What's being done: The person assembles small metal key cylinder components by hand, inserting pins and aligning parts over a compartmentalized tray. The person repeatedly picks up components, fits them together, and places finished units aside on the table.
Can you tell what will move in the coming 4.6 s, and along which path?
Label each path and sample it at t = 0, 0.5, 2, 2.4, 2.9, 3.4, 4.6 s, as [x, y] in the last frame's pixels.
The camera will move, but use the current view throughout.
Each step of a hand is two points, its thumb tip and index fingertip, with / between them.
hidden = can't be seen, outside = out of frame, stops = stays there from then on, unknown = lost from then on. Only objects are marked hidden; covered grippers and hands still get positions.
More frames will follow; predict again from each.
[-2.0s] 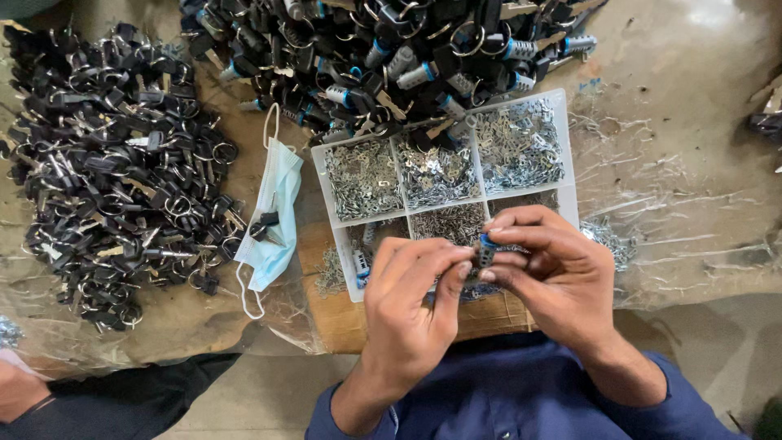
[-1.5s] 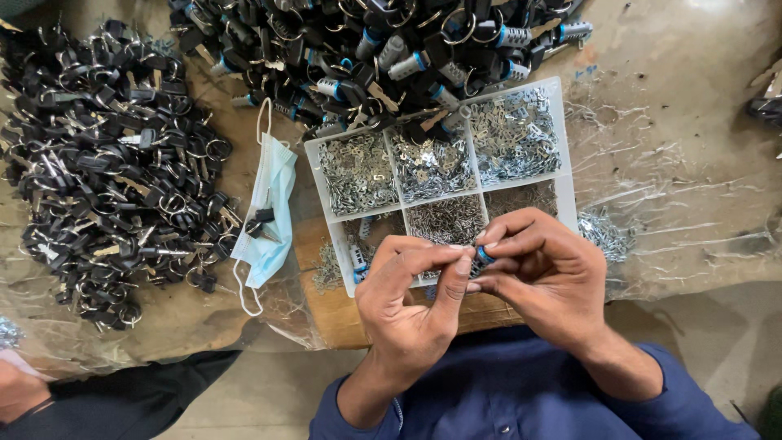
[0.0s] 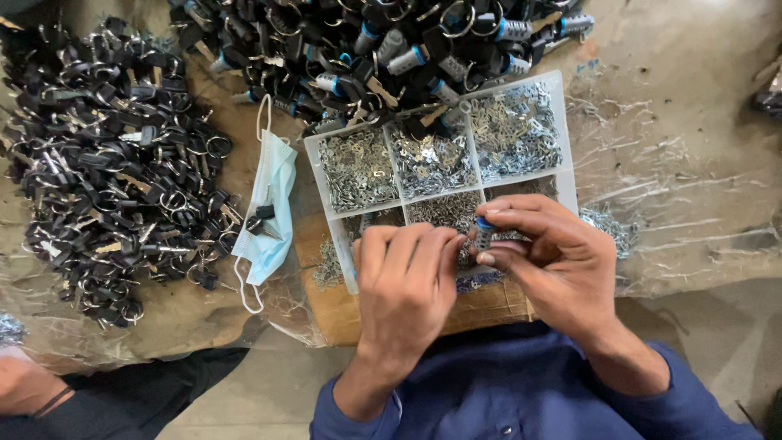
grey lock cylinder with blue cap: [484, 235] [478, 248] [476, 247] [474, 256] [475, 268] [489, 241] [648, 378]
left hand: [459, 240]/[450, 231] [461, 259]/[448, 251] [449, 256]/[434, 252] [458, 260]/[434, 262] [477, 280]/[452, 268] [466, 255]/[455, 246] outside
right hand: [491, 251]/[492, 220] [484, 260]/[489, 234] [481, 266]/[483, 234] [478, 273]/[481, 245] [474, 290]/[477, 267] [498, 257]/[502, 224] [633, 395]/[662, 377]

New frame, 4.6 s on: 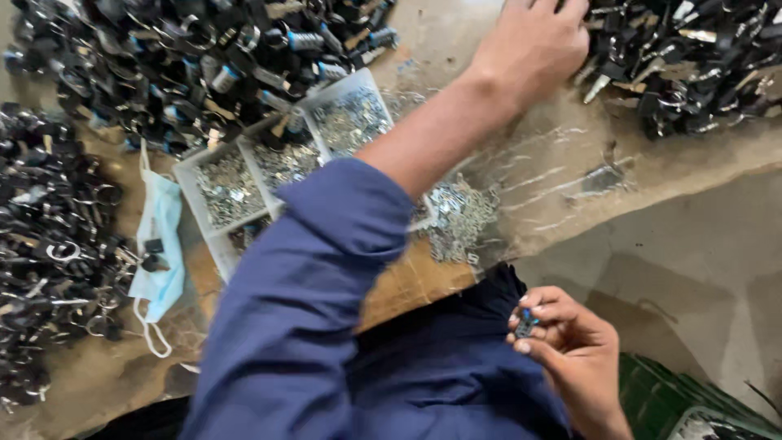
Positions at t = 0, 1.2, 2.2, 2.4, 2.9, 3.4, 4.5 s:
grey lock cylinder with blue cap: [525, 323] [497, 247] [411, 344] [404, 339] [391, 324] [373, 326] [347, 346]
left hand: [560, 55]/[556, 50] [388, 308]/[383, 290] [374, 317]/[355, 285] [369, 313]/[351, 278] [342, 321]/[338, 312] [341, 325]/[330, 317] [230, 337]/[201, 319]
right hand: [519, 345]/[534, 317] [494, 267]/[505, 237] [417, 361]/[412, 330] [408, 356]/[403, 327] [394, 343]/[391, 308] [380, 343]/[370, 310] [351, 361]/[341, 331]

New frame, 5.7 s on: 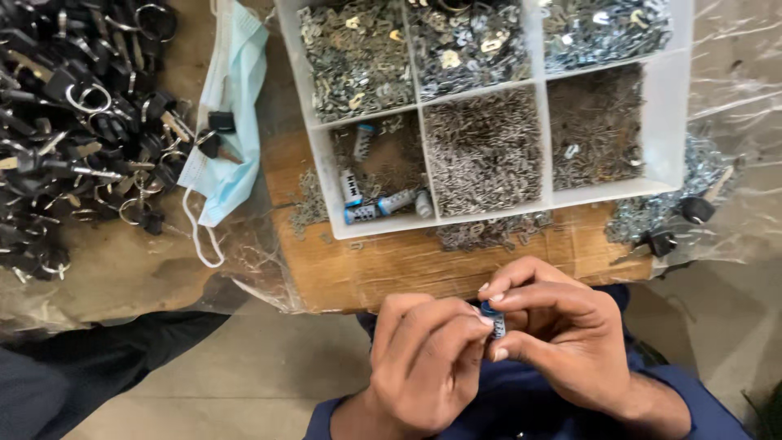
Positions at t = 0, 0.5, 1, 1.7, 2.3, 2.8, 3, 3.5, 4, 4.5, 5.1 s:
grey lock cylinder with blue cap: [494, 320] [487, 341] [539, 323] [571, 333] [658, 343] [659, 350] [618, 341] [565, 336] [574, 336] [545, 323] [491, 334]
left hand: [486, 322]/[479, 318] [400, 295]/[389, 280] [440, 293]/[436, 289] [379, 250]/[364, 249] [630, 272]/[629, 218] [587, 301]/[600, 264] [550, 303]/[558, 294] [570, 344]/[587, 332] [530, 310]/[529, 281] [474, 305]/[480, 293] [478, 363]/[481, 356]
right hand: [499, 346]/[499, 303] [495, 357]/[488, 321] [542, 346]/[544, 303] [574, 350]/[573, 317] [647, 370]/[671, 325] [653, 372]/[669, 335] [617, 366]/[624, 317] [569, 356]/[569, 318] [575, 360]/[575, 316] [546, 346]/[549, 295] [497, 355]/[493, 318]

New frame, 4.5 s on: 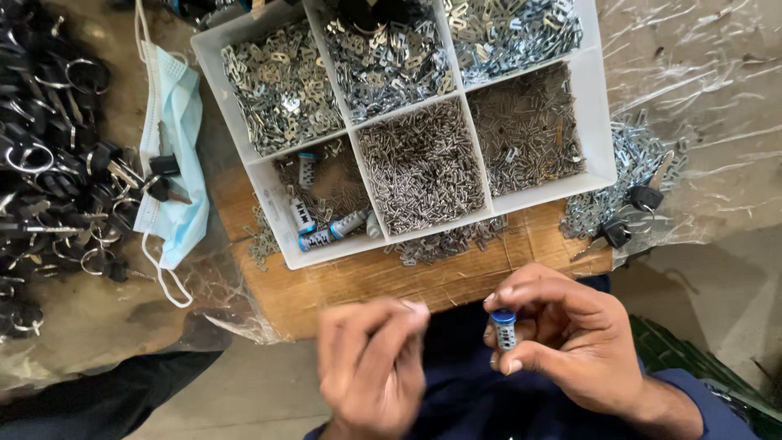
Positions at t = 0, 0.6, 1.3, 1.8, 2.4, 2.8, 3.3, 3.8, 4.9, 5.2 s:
grey lock cylinder with blue cap: [505, 330] [455, 346] [464, 346] [483, 339] [476, 330] [502, 331] [561, 337] [528, 326] [479, 350] hidden
black-headed keys on a ring: [631, 215] [631, 215] [631, 215] [631, 215] [631, 215] [631, 215] [631, 215] [631, 215] [444, 371] hidden
left hand: [428, 322]/[426, 312] [433, 382]/[429, 376] [338, 331]/[328, 323] [368, 356]/[358, 349] [441, 340]/[444, 342] [489, 359]/[507, 349] [504, 294]/[490, 268] [508, 346]/[521, 337] [455, 378]/[432, 361] [420, 375]/[426, 359]
right hand: [509, 353]/[505, 301] [462, 367]/[455, 330] [472, 365]/[462, 329] [489, 362]/[479, 325] [486, 350]/[474, 313] [510, 350]/[503, 314] [562, 363]/[564, 316] [530, 349]/[527, 307] [493, 347]/[486, 329] [528, 391]/[504, 348]

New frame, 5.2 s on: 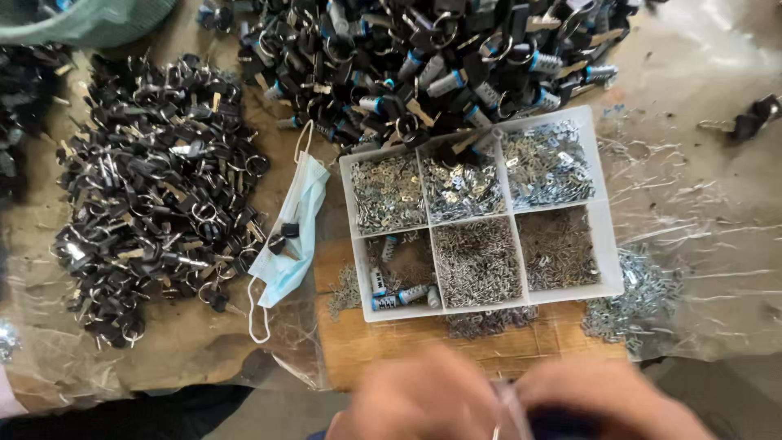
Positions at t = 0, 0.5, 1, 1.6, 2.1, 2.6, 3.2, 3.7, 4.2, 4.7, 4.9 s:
grey lock cylinder with blue cap: [390, 248] [402, 250] [518, 224] [503, 255] [500, 267] [495, 277] [500, 264] [501, 269] [495, 272] stops
left hand: [477, 402]/[481, 393] [413, 270]/[397, 244] [482, 252]/[476, 237] [480, 260]/[476, 236] [485, 254]/[476, 241] [479, 264]/[456, 257] [479, 251]/[467, 238] [485, 253]/[478, 245] stops
right hand: [555, 437]/[536, 401] [474, 263]/[460, 235] [531, 227]/[518, 201] [509, 257]/[505, 223] [503, 268]/[501, 234] [501, 278]/[493, 247] [502, 266]/[497, 230] [504, 262]/[509, 235] [498, 269]/[503, 250] stops

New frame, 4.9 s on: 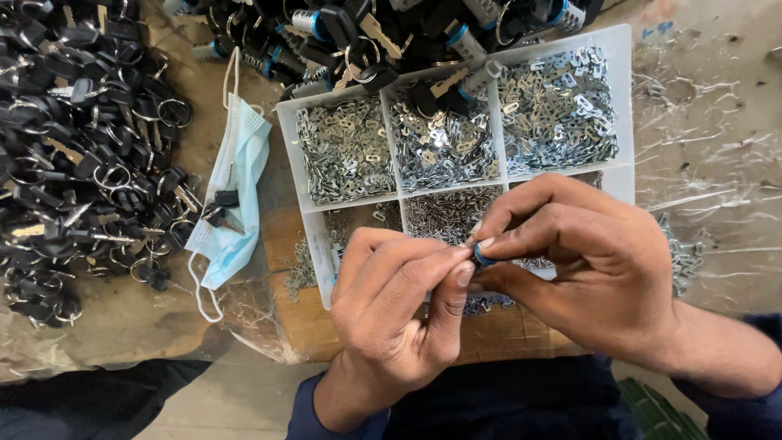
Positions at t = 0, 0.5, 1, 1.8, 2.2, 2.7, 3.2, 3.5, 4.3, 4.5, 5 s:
grey lock cylinder with blue cap: [480, 255] [484, 242] [487, 228] [484, 242] [478, 248] [477, 250] [473, 256] [471, 251] [484, 256] stops
left hand: [468, 256]/[459, 249] [470, 263]/[452, 248] [464, 245]/[448, 234] [468, 257]/[455, 247] [467, 257]/[452, 249] [461, 258]/[451, 243] [466, 265]/[448, 254] [465, 269]/[444, 259] [463, 264]/[444, 253] [464, 269]/[444, 260] [462, 270]/[443, 266]
right hand: [480, 272]/[497, 254] [488, 264]/[475, 253] [500, 248]/[494, 210] [494, 255]/[493, 219] [488, 262]/[487, 234] [490, 262]/[481, 231] [484, 269]/[477, 242] [481, 271]/[473, 258] [483, 270]/[497, 248] [482, 273]/[488, 250] [482, 267]/[495, 246]

